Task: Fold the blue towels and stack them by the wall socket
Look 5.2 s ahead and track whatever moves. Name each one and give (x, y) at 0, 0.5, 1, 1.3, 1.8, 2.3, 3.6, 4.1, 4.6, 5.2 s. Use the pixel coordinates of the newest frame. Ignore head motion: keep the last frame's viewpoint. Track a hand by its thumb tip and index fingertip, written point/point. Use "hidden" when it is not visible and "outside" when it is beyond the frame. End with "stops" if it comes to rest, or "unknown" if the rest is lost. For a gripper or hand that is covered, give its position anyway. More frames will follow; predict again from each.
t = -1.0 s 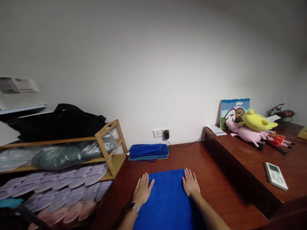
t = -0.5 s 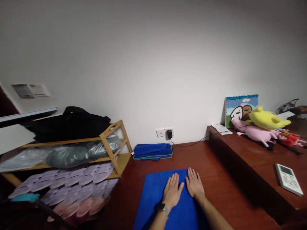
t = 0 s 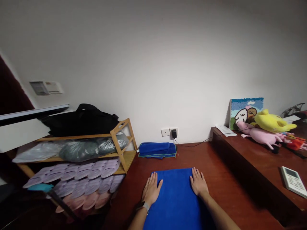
left hand: (162, 180)/(156, 173) (162, 180)/(157, 173) (182, 182)/(179, 172) (182, 189)/(178, 179) (160, 190)/(155, 181) (164, 186)/(158, 177) (161, 201)/(154, 189) (192, 204)/(186, 189) (155, 208)/(153, 195) (152, 210)/(150, 196)
right hand: (191, 176)/(193, 169) (193, 183)/(194, 174) (193, 183)/(194, 174) (193, 183)/(194, 174) (193, 185)/(195, 176) (194, 191)/(195, 180) (197, 205)/(199, 191) (195, 204)/(196, 190) (195, 204)/(197, 190) (196, 215)/(197, 200)

